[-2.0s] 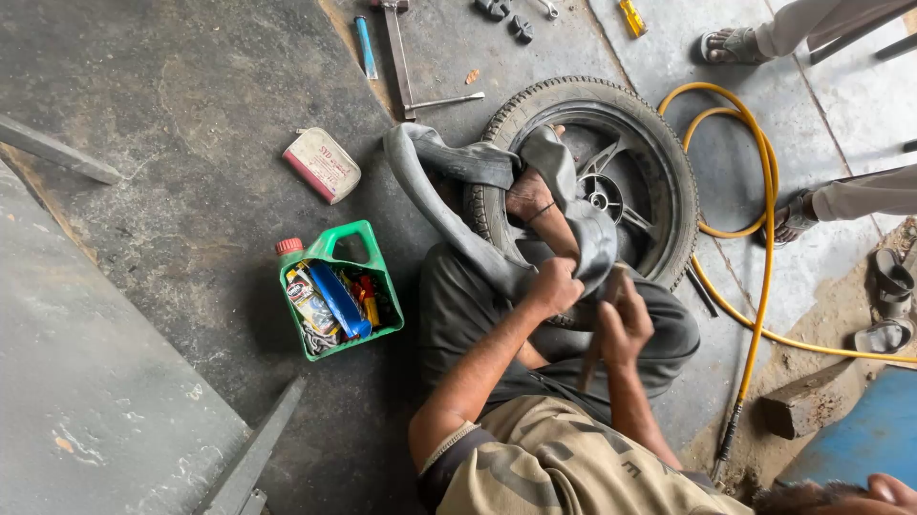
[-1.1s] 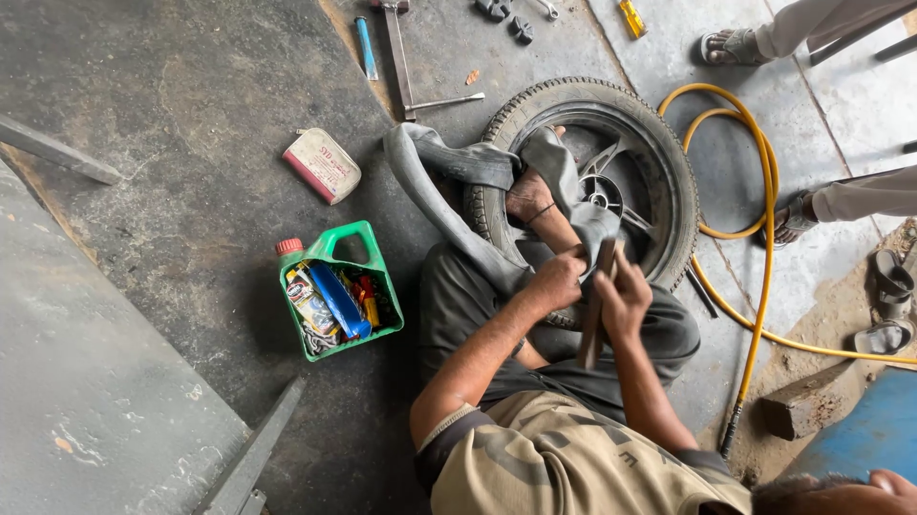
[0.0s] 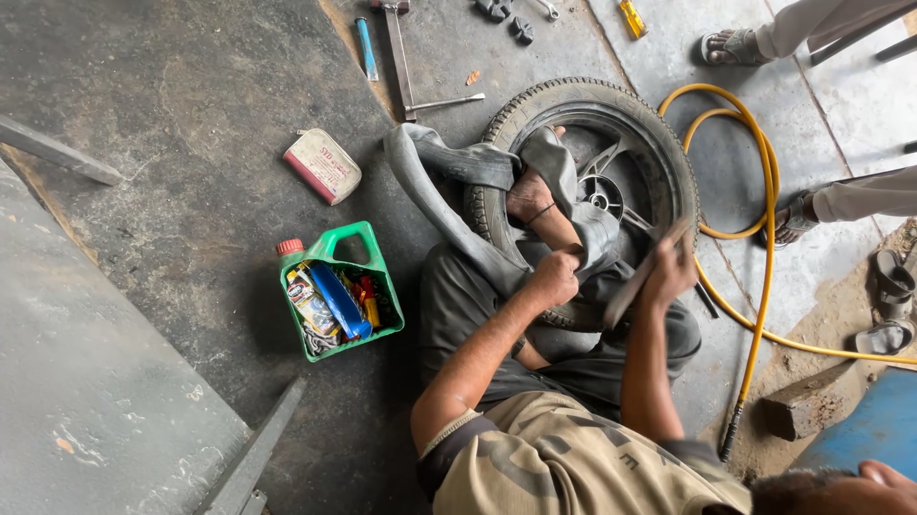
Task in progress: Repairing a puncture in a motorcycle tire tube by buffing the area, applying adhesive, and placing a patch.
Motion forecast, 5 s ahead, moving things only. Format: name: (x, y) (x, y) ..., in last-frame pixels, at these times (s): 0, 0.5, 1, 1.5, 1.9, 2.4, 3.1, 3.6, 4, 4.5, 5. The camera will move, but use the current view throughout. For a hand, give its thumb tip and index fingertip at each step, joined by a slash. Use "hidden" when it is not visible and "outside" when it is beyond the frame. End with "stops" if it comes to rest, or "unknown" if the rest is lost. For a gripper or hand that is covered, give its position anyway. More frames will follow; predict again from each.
wooden sandpaper block: (642, 275) (670, 269) (654, 230) (643, 270) (646, 259) (616, 313) (644, 243) (649, 264) (650, 262) (602, 304) (601, 266)
left hand: (570, 269)/(586, 260) (584, 277)/(594, 261) (577, 281)/(582, 286) (576, 276)/(581, 280) (576, 273)/(584, 272) (575, 276)/(573, 279) (576, 282)/(574, 285) (579, 276)/(587, 267) (572, 274)/(567, 278) (571, 272)/(573, 275) (568, 282)/(574, 281)
right hand: (663, 245)/(682, 224) (694, 242)/(677, 227) (675, 210)/(673, 211) (668, 244)/(693, 226) (668, 232)/(678, 221) (630, 277)/(628, 273) (669, 225)/(682, 206) (671, 241)/(678, 230) (674, 237)/(685, 218) (618, 260)/(618, 266) (618, 229)/(617, 214)

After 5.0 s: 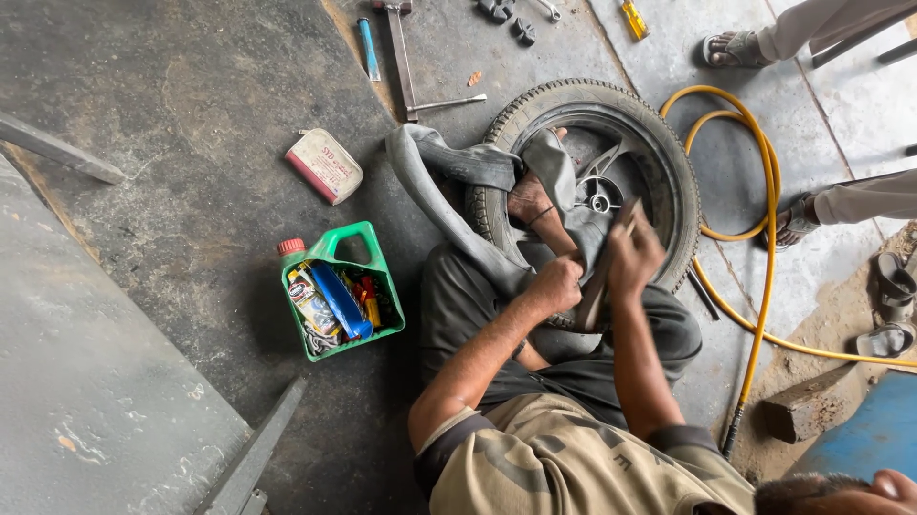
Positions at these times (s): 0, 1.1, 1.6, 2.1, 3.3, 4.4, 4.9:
grey rubber inner tube: (586, 236) (572, 239) (576, 241) (576, 248) (523, 253) (505, 273) (503, 269)
left hand: (572, 280)/(578, 279) (564, 286)/(565, 275) (567, 285)/(573, 266) (558, 290)/(568, 276) (515, 294)/(513, 280) (490, 321)/(473, 263) (385, 291)/(373, 285)
right hand: (623, 227)/(622, 212) (707, 323)/(691, 342) (864, 409)/(837, 413) (655, 192)/(638, 193) (555, 355)/(539, 337) (522, 216)/(527, 230) (594, 234)/(581, 231)

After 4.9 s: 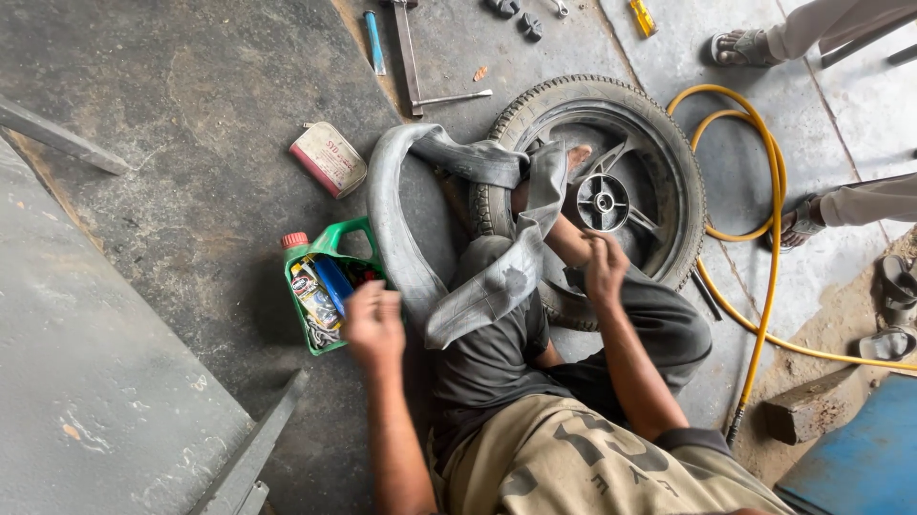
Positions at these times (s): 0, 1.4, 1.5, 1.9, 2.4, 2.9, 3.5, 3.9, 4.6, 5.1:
red and yellow adhesive tube: hidden (363, 285) (363, 293) (545, 351) (556, 332) (564, 293) (567, 285) (564, 288) (562, 272) (552, 269)
left hand: (391, 289)/(378, 283) (371, 284)/(357, 278) (373, 290)/(350, 286) (552, 351)/(535, 335) (549, 325)/(547, 316) (551, 292)/(549, 275) (554, 288)/(563, 278) (559, 285)/(536, 294) (518, 320)/(498, 320) (514, 317)/(497, 318)
right hand: (599, 237)/(586, 234) (603, 280)/(595, 280) (603, 289)/(591, 287) (571, 355)/(551, 335) (570, 328)/(561, 322) (581, 295)/(574, 279) (583, 280)/(571, 272) (583, 279)/(568, 268) (593, 265)/(588, 252) (580, 262)/(577, 249)

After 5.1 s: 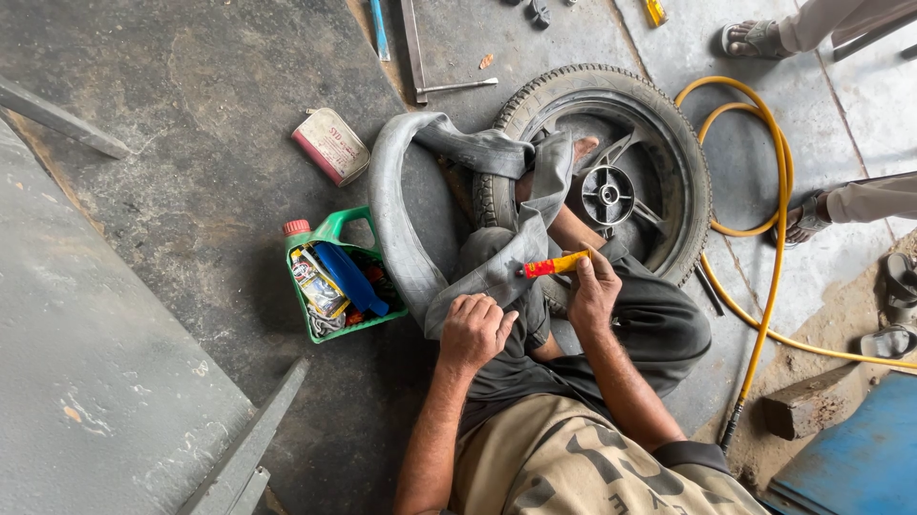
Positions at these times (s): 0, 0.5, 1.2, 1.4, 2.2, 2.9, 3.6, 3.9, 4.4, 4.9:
red and yellow adhesive tube: (555, 265) (552, 270) (548, 277) (547, 283) (576, 283) (588, 292) (574, 292) (569, 301) (523, 322) (465, 293)
left hand: (516, 313)/(498, 313) (515, 309)/(495, 307) (503, 299)/(486, 292) (500, 290)/(489, 281) (545, 290)/(553, 280) (568, 288)/(561, 278) (565, 288)/(559, 271) (557, 291)/(548, 287) (529, 317)/(520, 290) (368, 253)/(326, 228)
right hand: (584, 258)/(580, 245) (575, 272)/(581, 254) (568, 279)/(575, 262) (563, 280)/(562, 270) (607, 279)/(601, 268) (620, 296)/(616, 285) (601, 294)/(594, 286) (594, 298)/(583, 289) (544, 329)/(524, 321) (526, 330)/(531, 286)

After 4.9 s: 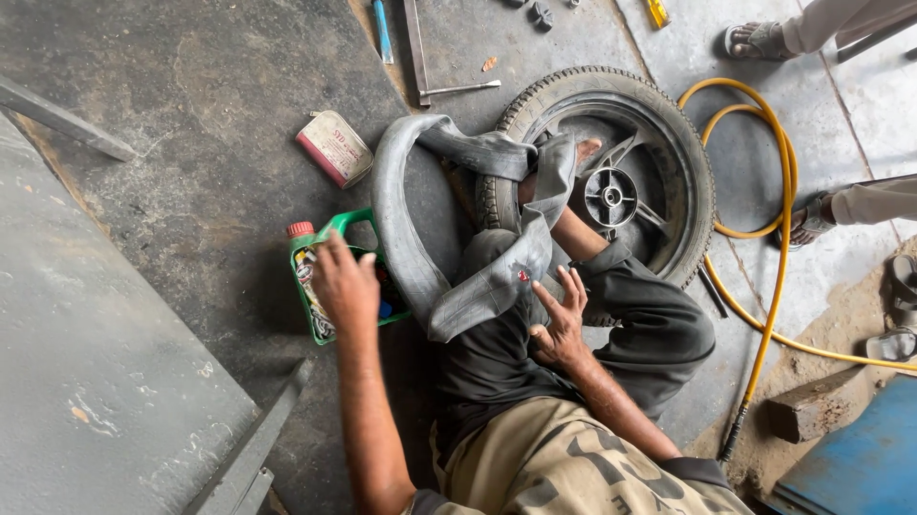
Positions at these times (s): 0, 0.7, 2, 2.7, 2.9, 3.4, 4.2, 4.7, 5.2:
grey rubber inner tube: (512, 270) (513, 273) (527, 247) (528, 248) (528, 252) (529, 257) stops
red and yellow adhesive tube: (479, 302) (415, 275) stops
left hand: (371, 252)/(329, 227) (498, 273)/(483, 270) (521, 238)/(512, 229) (516, 237)/(505, 224) (512, 242)/(503, 230) (512, 248)/(504, 236) (509, 258)/(503, 245) stops
right hand: (528, 329)/(533, 286) (514, 323)/(516, 287) (536, 279)/(537, 245) (535, 275)/(535, 245) (533, 280)/(533, 252) (531, 287)/(529, 253) (528, 288)/(528, 258) (526, 305)/(518, 271) (535, 298)/(527, 266)

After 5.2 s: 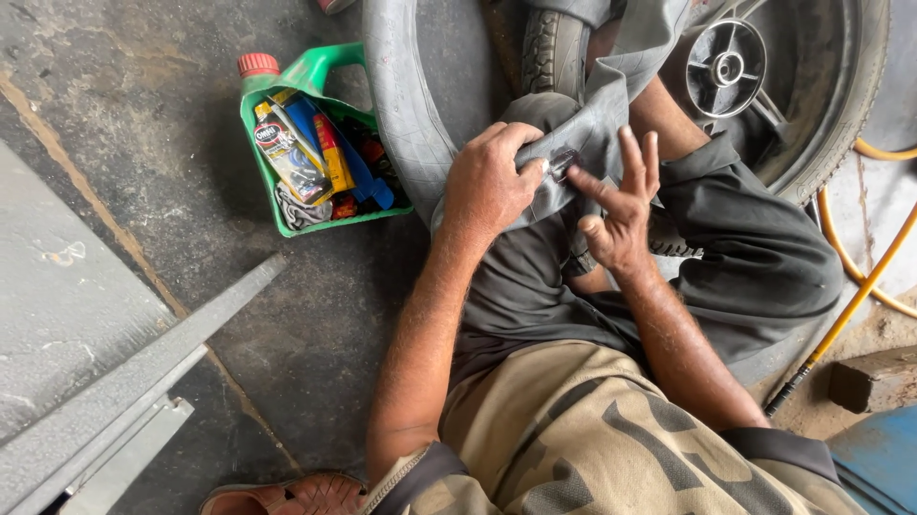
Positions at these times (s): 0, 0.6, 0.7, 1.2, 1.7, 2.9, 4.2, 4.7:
right hand: (581, 224)/(572, 175) (567, 225)/(559, 177) (580, 216)/(570, 172) (563, 230)/(566, 172) (558, 229)/(565, 162) (581, 239)/(581, 184) (551, 242)/(581, 171) (547, 253)/(565, 188)

